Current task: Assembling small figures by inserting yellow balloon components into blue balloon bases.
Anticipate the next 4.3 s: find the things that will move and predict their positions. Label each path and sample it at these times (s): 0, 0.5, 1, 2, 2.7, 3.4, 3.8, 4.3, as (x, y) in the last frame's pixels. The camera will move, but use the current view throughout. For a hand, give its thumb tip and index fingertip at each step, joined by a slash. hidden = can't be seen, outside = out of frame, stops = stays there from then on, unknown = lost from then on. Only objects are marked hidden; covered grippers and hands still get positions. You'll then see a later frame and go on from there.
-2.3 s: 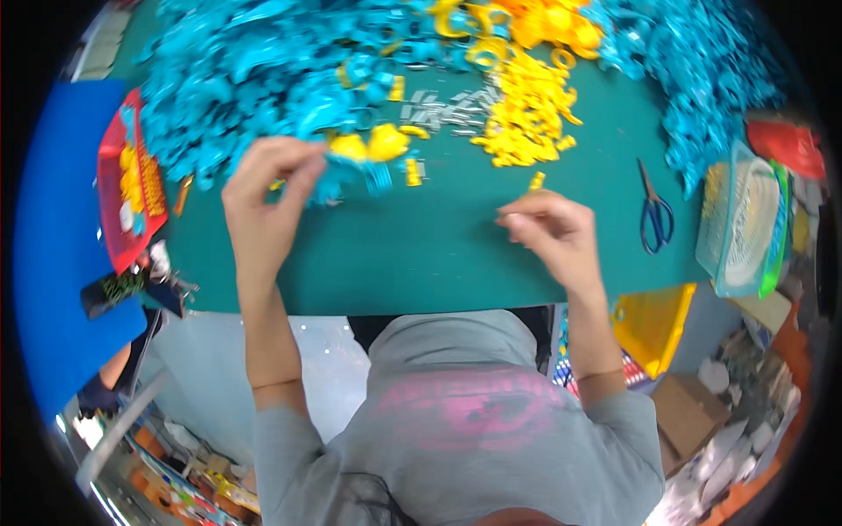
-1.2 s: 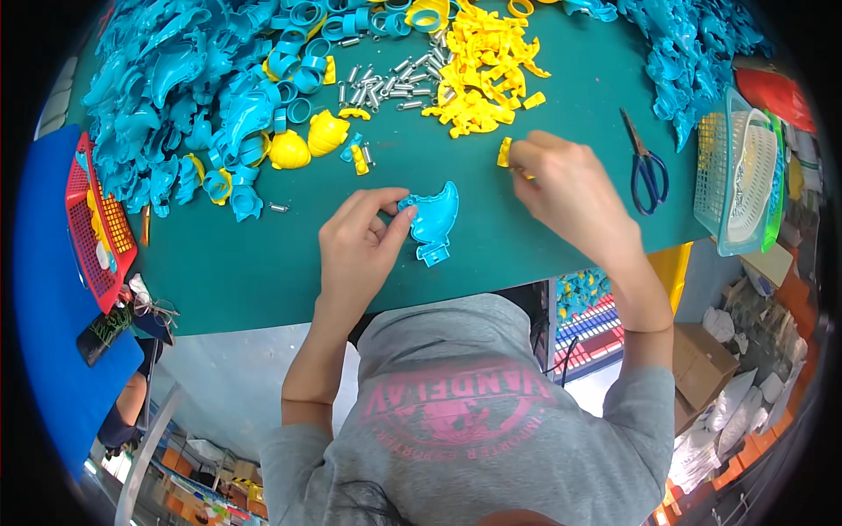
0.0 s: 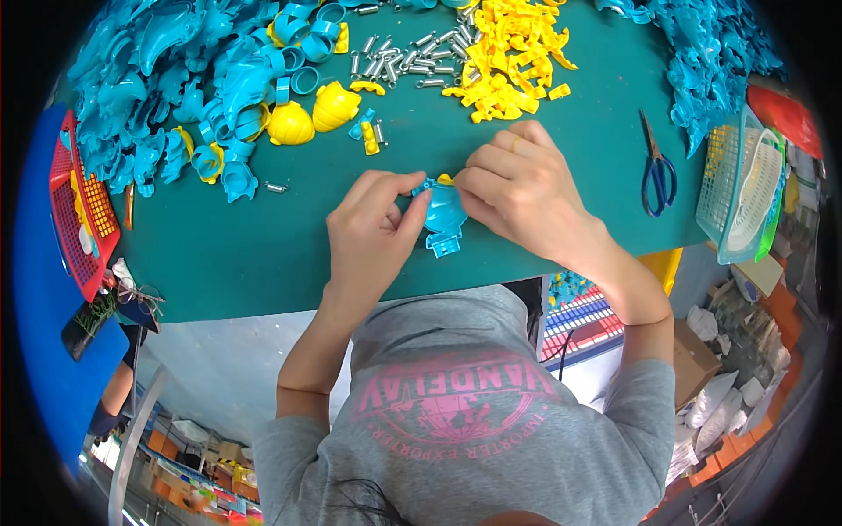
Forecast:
blue figure half shell: (443, 214) (441, 208) (446, 189) (434, 188) (435, 194) (426, 216) (418, 198) (444, 221)
small yellow ridged strip: (445, 179) (443, 179) (468, 177) (459, 194) (463, 205) (447, 201) (437, 177) (466, 203)
yellow ribbed belly piece: hidden hidden hidden hidden (424, 164) (394, 191) (382, 180) (417, 196)
small metal spring: hidden hidden hidden hidden hidden (430, 83) (434, 83) (461, 182)
left hand: (422, 197)/(419, 182) (422, 192)/(417, 174) (415, 227)/(403, 204) (393, 188)/(383, 179) (390, 180)/(383, 172) (376, 202)/(400, 161) (363, 191)/(387, 152) (396, 216)/(423, 171)
right hand: (475, 194)/(470, 187) (477, 179)/(473, 171) outside outside (459, 166)/(455, 161) (441, 172)/(431, 142) (449, 90)/(446, 77) (473, 190)/(469, 174)

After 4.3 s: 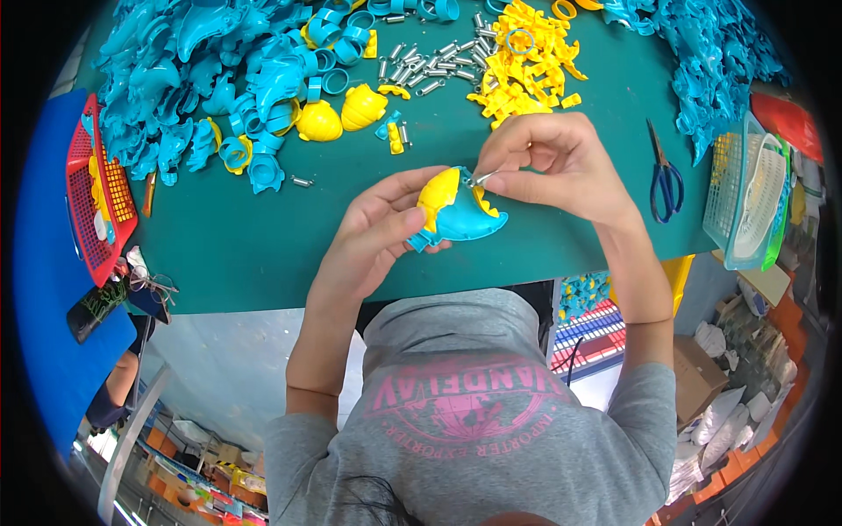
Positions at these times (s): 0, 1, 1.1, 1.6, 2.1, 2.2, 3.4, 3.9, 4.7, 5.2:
blue figure half shell: (463, 218) (477, 228) (477, 227) (474, 199) (476, 154) (478, 154) (396, 153) (408, 177) (460, 221) (462, 223)
small yellow ridged strip: (484, 203) (492, 211) (492, 209) (486, 178) (477, 134) (478, 135) (402, 123) (419, 144) hidden hidden
yellow ribbed belly piece: (438, 195) (448, 207) (447, 206) (441, 182) (452, 170) (453, 171) (366, 151) (368, 171) (484, 210) (484, 207)
small metal spring: (482, 178) (491, 182) (488, 180) (478, 145) (459, 124) (459, 125) (383, 104) (389, 122) (499, 156) (493, 150)
blue figure half shell: hidden hidden hidden hidden hidden hidden hidden (570, 162) (529, 220) (510, 222)
left hand: (419, 211)/(444, 172) (437, 230)/(447, 173) (434, 231)/(445, 174) (438, 213)/(435, 146) (466, 205)/(427, 132) (467, 206)/(428, 133) (341, 170)/(369, 129) (344, 202)/(366, 134) (477, 265)/(463, 170) (479, 265)/(459, 163)
right hand: (492, 188)/(488, 173) (496, 193)/(484, 177) (496, 191)/(482, 174) (492, 158)/(479, 129) (663, 188)/(672, 175) (663, 187)/(669, 175) (677, 169)/(683, 163) (593, 159)/(585, 149) (507, 295)/(520, 177) (504, 283)/(504, 186)

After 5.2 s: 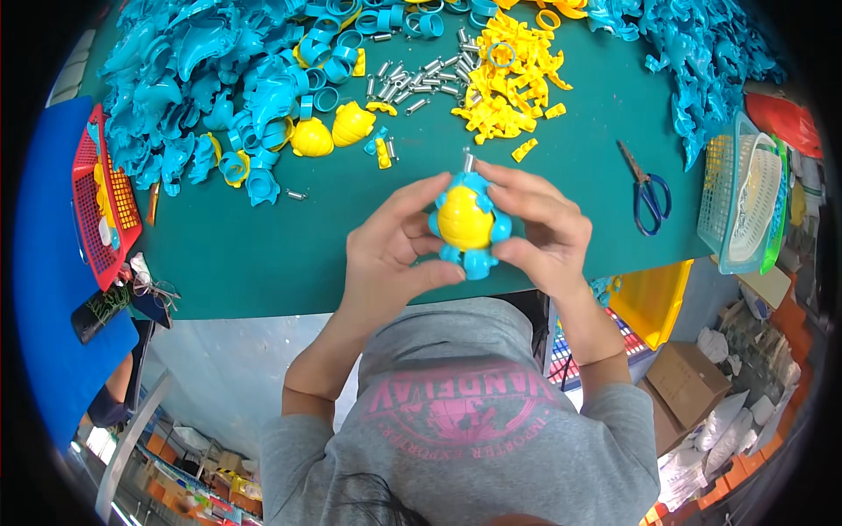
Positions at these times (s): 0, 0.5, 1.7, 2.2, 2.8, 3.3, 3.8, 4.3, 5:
blue figure half shell: (443, 234) (440, 229) (506, 139) (529, 171) (460, 206) hidden hidden hidden hidden
yellow ribbed belly piece: (464, 218) (459, 214) (515, 156) (532, 185) (447, 220) hidden hidden hidden hidden
small metal spring: (468, 163) (464, 158) (565, 159) (581, 191) (474, 224) hidden hidden hidden hidden
blue figure half shell: (489, 231) (485, 218) (514, 178) (540, 207) (464, 233) hidden hidden hidden hidden
blue figure half shell: hidden hidden hidden hidden hidden hidden (291, 145) (422, 212) (445, 208)
small yellow ridged strip: hidden hidden hidden hidden hidden hidden hidden (543, 125) (459, 179)
left hand: (461, 274)/(440, 176) (458, 275)/(433, 172) (331, 137)/(330, 122) (438, 214)/(439, 179) (441, 230)/(426, 156) (230, 117)/(212, 108) (279, 154)/(254, 102) (398, 206)/(431, 174) (422, 197)/(414, 181)
right hand: (485, 291)/(482, 197) (494, 257)/(488, 162) (508, 193)/(526, 124) (526, 222)/(544, 155) (465, 243)/(463, 193) (575, 278)/(588, 265) (574, 291)/(570, 282) (547, 143)/(550, 132) (486, 195)/(483, 182)

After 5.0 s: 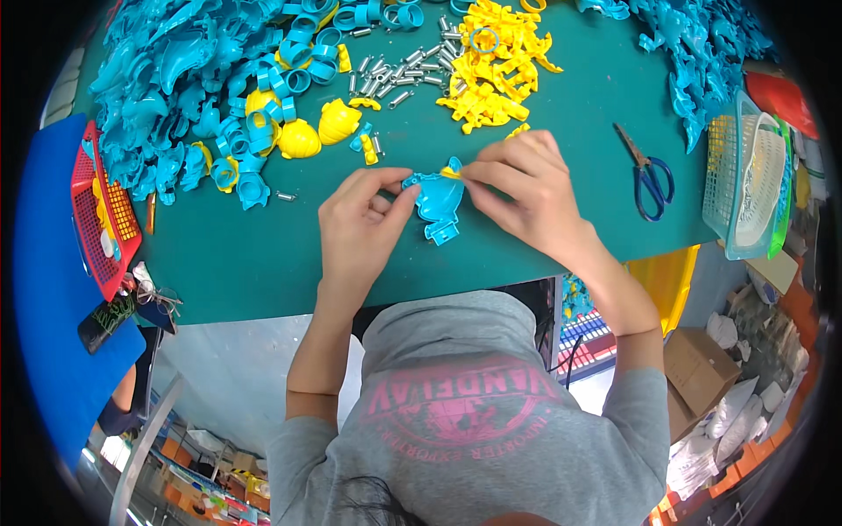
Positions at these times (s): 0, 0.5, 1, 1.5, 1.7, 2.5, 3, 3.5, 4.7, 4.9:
blue figure half shell: (438, 203) (437, 207) (435, 208) (432, 191) (430, 180) (431, 186) (436, 201) stops
small yellow ridged strip: (450, 172) (435, 172) (434, 174) (444, 168) (450, 163) (456, 185) (461, 202) (461, 212) stops
yellow ribbed belly piece: hidden hidden hidden hidden hidden hidden (447, 172) (424, 172) stops
left hand: (414, 192)/(405, 176) (415, 189)/(411, 168) (414, 186)/(409, 169) (418, 238)/(403, 215) (395, 219)/(384, 197) (391, 196)/(382, 187) (395, 194)/(390, 185) (394, 183)/(391, 177) stops
right hand: (479, 187)/(475, 174) (465, 185)/(459, 172) (463, 184)/(457, 172) (531, 4)/outside outside outside (466, 161)/(464, 146) (456, 170)/(451, 167) (462, 168)/(461, 166) (462, 169)/(459, 169)

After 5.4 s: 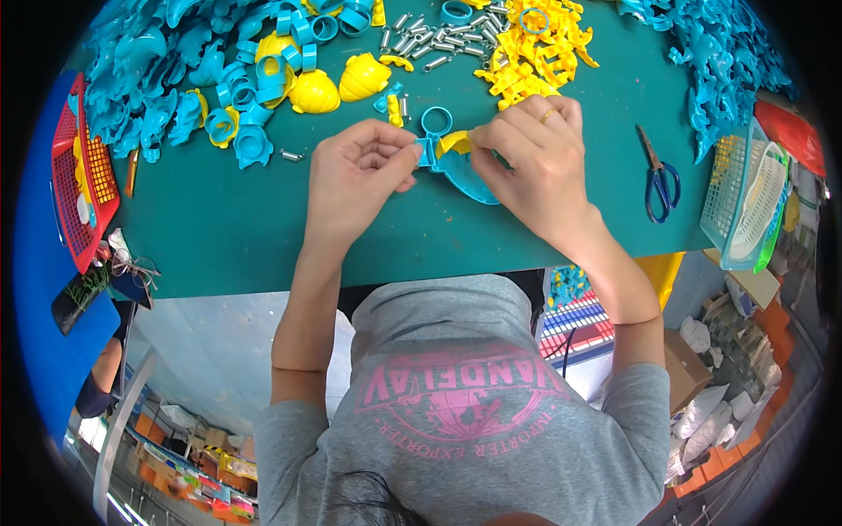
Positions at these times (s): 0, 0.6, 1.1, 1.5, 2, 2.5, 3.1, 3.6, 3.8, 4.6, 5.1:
blue figure half shell: (462, 174) (457, 174) (432, 219) (421, 178) (462, 189) (469, 192) (466, 164) (379, 151) (380, 152) (475, 190) (465, 192)
small yellow ridged strip: (485, 191) (484, 193) (462, 184) (433, 152) (485, 172) (490, 174) (489, 146) (394, 125) (395, 123) (513, 142) hidden
yellow ribbed belly piece: (455, 142) (453, 144) (421, 193) (383, 168) (435, 163) (439, 167) (437, 136) (341, 139) (340, 139) (484, 174) (493, 182)
small metal spring: hidden hidden hidden (435, 72) (476, 147) (482, 147) (485, 113) (369, 98) (371, 94) (496, 120) (501, 127)
blue figure half shell: hidden hidden hidden hidden hidden hidden hidden hidden hidden (575, 192) (540, 196)
left hand: (418, 148)/(413, 143) (459, 220)/(468, 202) (384, 197)/(421, 164) (367, 196)/(392, 134) (413, 183)/(438, 141) (424, 191)/(439, 140) (426, 163)/(435, 113) (312, 163)/(348, 108) (301, 169)/(348, 109) (468, 232)/(445, 125) (482, 241)/(473, 141)
right hand: (487, 145)/(486, 143) (484, 153)/(481, 149) (456, 169)/(443, 156) (452, 74)/(444, 60) (488, 161)/(482, 145) (499, 154)/(491, 140) (495, 121)/(488, 109) (669, 58)/(675, 47) (658, 143)/(654, 134) (547, 250)/(579, 139) (510, 271)/(536, 157)

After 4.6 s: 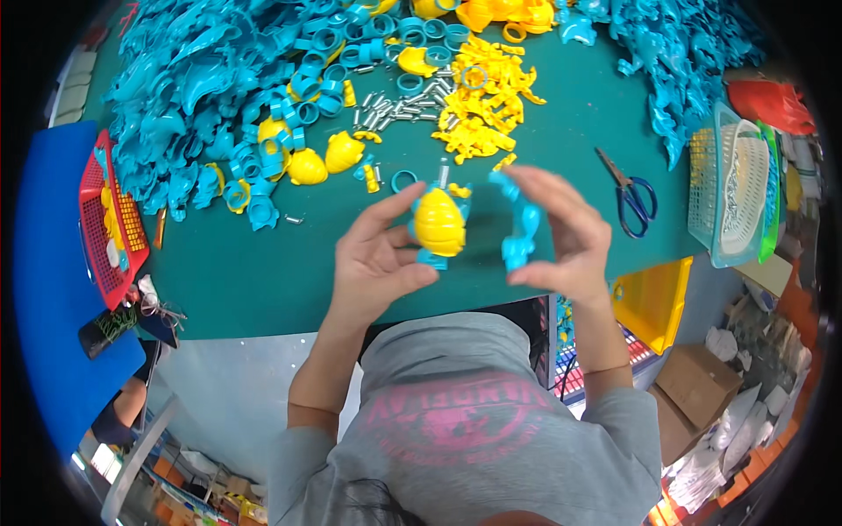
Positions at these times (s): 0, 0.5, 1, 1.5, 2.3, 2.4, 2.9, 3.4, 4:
blue figure half shell: (434, 237) (427, 240) (428, 246) (426, 247) (420, 225) (454, 187) (444, 197) (566, 257) hidden
small yellow ridged strip: (460, 191) hidden hidden hidden (444, 229) (489, 201) hidden hidden hidden
yellow ribbed belly piece: (439, 222) (449, 227) (447, 228) (442, 237) (398, 240) (444, 207) (438, 213) (558, 272) hidden
small metal spring: (443, 175) (450, 180) (451, 178) (447, 184) (430, 238) (438, 233) (476, 212) hidden hidden
blue figure half shell: (521, 224) (487, 233) (472, 239) (468, 234) (426, 244) (466, 218) (456, 226) (577, 282) hidden
blue plastic ring: (404, 181) (404, 181) (404, 181) (404, 181) (404, 181) (404, 181) (429, 215) (540, 277) hidden
left hand: (429, 272)/(406, 185) (447, 279)/(428, 196) (448, 287)/(427, 192) (446, 288)/(422, 204) (422, 253)/(407, 212) (417, 225)/(400, 182) (428, 231)/(426, 201) (286, 198)/(272, 179) (187, 137)/(181, 131)
right hand: (504, 279)/(518, 176) (474, 302)/(475, 200) (471, 278)/(470, 212) (461, 288)/(451, 192) (416, 268)/(411, 205) (455, 238)/(455, 171) (446, 245)/(448, 186) (563, 303)/(563, 247) (576, 329)/(577, 326)

